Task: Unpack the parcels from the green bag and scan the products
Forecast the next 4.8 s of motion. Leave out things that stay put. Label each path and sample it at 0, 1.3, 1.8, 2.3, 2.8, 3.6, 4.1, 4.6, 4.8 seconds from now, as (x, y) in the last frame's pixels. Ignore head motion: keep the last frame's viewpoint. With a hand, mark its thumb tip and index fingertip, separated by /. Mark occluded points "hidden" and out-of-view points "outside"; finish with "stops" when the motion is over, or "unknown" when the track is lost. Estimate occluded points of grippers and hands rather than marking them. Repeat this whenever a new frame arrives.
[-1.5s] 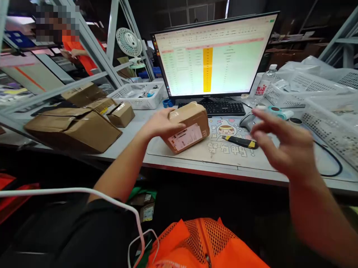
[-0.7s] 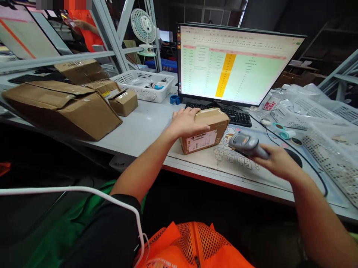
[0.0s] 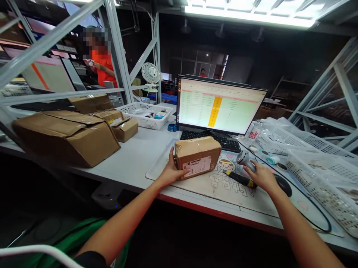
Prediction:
taped cardboard parcel with white label: (197, 157) (190, 160) (191, 159) (192, 162) (193, 162) (194, 161) (186, 157) (184, 160) (183, 161)
grey handheld barcode scanner: (246, 161) (252, 170) stops
black and yellow utility knife: (241, 179) (241, 179) (230, 174) (229, 158) (236, 167) (241, 188) (220, 170) (205, 170) (206, 174)
left hand: (190, 170)/(174, 146) (180, 169)/(178, 160) (179, 169)/(178, 158) (182, 175)/(178, 160) (182, 176)/(178, 162) (180, 170)/(173, 148) (187, 167)/(188, 143) (184, 170)/(186, 146) (183, 172)/(184, 147)

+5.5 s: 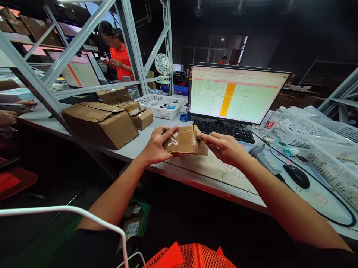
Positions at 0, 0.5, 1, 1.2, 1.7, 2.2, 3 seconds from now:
taped cardboard parcel with white label: (185, 141) (178, 136) (187, 145) (198, 148) (203, 149) (203, 149) (200, 146)
black and yellow utility knife: (206, 141) (207, 138) (227, 153) (232, 153) stops
left hand: (180, 154)/(179, 126) (169, 149)/(164, 122) (170, 150)/(170, 134) (183, 152)/(185, 138) (203, 151)/(207, 140) (205, 149)/(207, 141) (199, 157)/(201, 153)
right hand: (206, 145)/(196, 137) (206, 142)/(199, 135) (223, 149)/(221, 147) (216, 132)/(211, 130) (207, 136)/(198, 131) (207, 136)/(199, 130) (207, 134)/(200, 128)

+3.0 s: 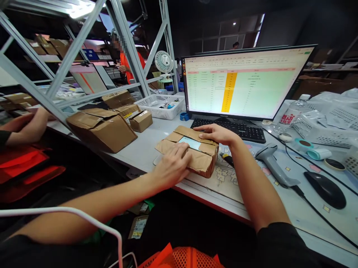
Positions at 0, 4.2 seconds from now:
right hand: (197, 137)/(192, 130) (283, 162)/(286, 158)

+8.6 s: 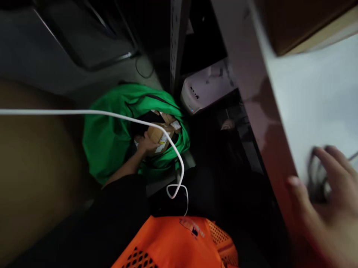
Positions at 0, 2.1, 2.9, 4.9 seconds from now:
taped cardboard parcel with yellow-marked label: (158, 137) outside outside hidden
left hand: (161, 145)/(148, 134) outside outside unknown
right hand: (292, 180)/(325, 149) outside outside outside

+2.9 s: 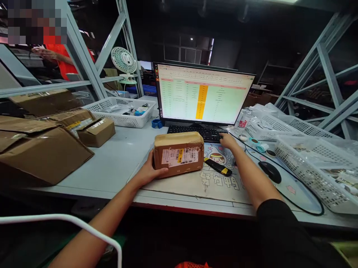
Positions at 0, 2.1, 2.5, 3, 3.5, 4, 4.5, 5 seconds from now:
black and yellow utility knife: (218, 167) (222, 153) (222, 156) (218, 161) (210, 159) (193, 170) (191, 170) (203, 170)
taped cardboard parcel with yellow-marked label: (178, 154) hidden (180, 156) (171, 152) (159, 160) (162, 162) (162, 166) (147, 163)
right hand: (219, 142)/(218, 138) (214, 146)/(220, 155) (213, 149)/(220, 158) (207, 154)/(213, 160) (204, 158)/(201, 143) (190, 167)/(183, 148) (189, 171)/(182, 151) (201, 176)/(185, 160)

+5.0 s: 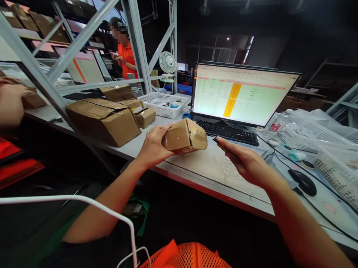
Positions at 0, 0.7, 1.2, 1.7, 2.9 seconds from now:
black and yellow utility knife: (228, 150) (238, 159) (243, 163) hidden hidden
taped cardboard parcel with yellow-marked label: (185, 137) (186, 143) (198, 148) (198, 149) (195, 146)
left hand: (182, 151)/(176, 125) (172, 154)/(168, 133) (177, 142)/(178, 123) (201, 135)/(198, 137) (197, 144)/(201, 140)
right hand: (226, 156)/(214, 140) (240, 155)/(227, 149) (228, 142)/(225, 137) (208, 138)/(207, 136) (213, 122)/(219, 130)

